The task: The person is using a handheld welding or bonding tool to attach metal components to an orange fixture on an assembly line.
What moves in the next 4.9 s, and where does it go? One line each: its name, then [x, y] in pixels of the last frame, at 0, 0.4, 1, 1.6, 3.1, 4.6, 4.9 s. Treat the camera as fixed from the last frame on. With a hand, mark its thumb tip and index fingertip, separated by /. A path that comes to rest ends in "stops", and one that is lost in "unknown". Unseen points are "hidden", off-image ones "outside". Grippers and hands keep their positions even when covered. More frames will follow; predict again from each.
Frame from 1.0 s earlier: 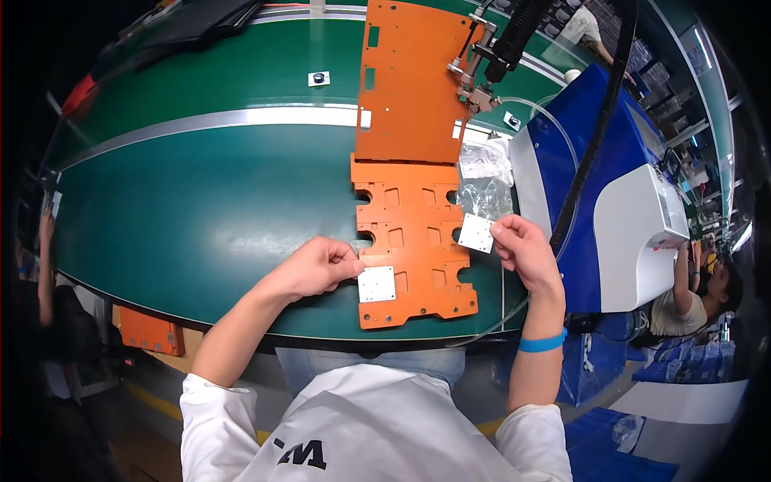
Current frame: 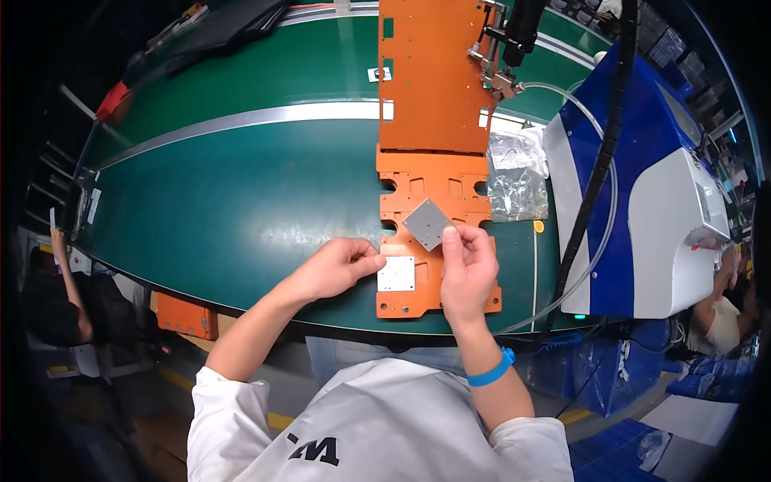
white square plate with black round part: [396, 274] [394, 282] [370, 247] [275, 94] [477, 105] stops
gray square metal plate: [426, 224] [422, 230] [433, 221] [438, 238] hidden hidden hidden
open orange hinged fixture: [434, 169] [434, 169] [434, 169] [434, 169] [434, 169] [254, 141] [237, 132]
left hand: [384, 258]/[372, 272] [384, 263]/[372, 276] [329, 267]/[322, 264] [274, 105]/[272, 104] [323, 156]/[322, 146] [295, 189]/[279, 173] [231, 220]/[217, 218]
right hand: [450, 230]/[448, 233] [444, 236]/[444, 238] [450, 228]/[450, 229] [457, 246]/[460, 249] [529, 127]/[526, 123] [540, 226]/[539, 219] [540, 220]/[539, 215]

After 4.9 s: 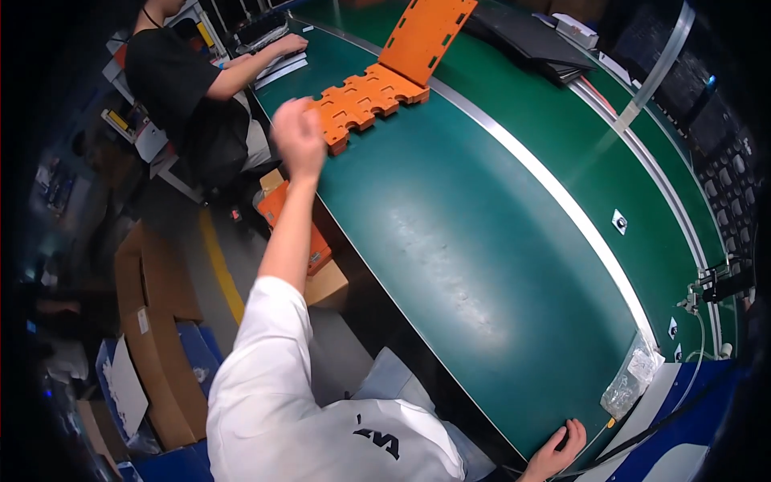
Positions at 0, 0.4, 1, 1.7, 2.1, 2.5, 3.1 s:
closed orange rectangular fixture: [307, 239] [294, 231] [294, 252] [313, 286] [235, 333] [486, 322] [563, 353]
left hand: [309, 121]/[302, 110] [260, 203]/[250, 205] [260, 251]/[266, 258] [293, 308]/[301, 301] [193, 379]/[213, 359] [414, 347]/[429, 335] [523, 407]/[525, 415]
right hand: [566, 427]/[572, 422] [571, 425]/[574, 422] [570, 423]/[573, 419] [570, 428]/[575, 421] [561, 439]/[569, 433] [563, 438]/[574, 432] [539, 439]/[592, 425]

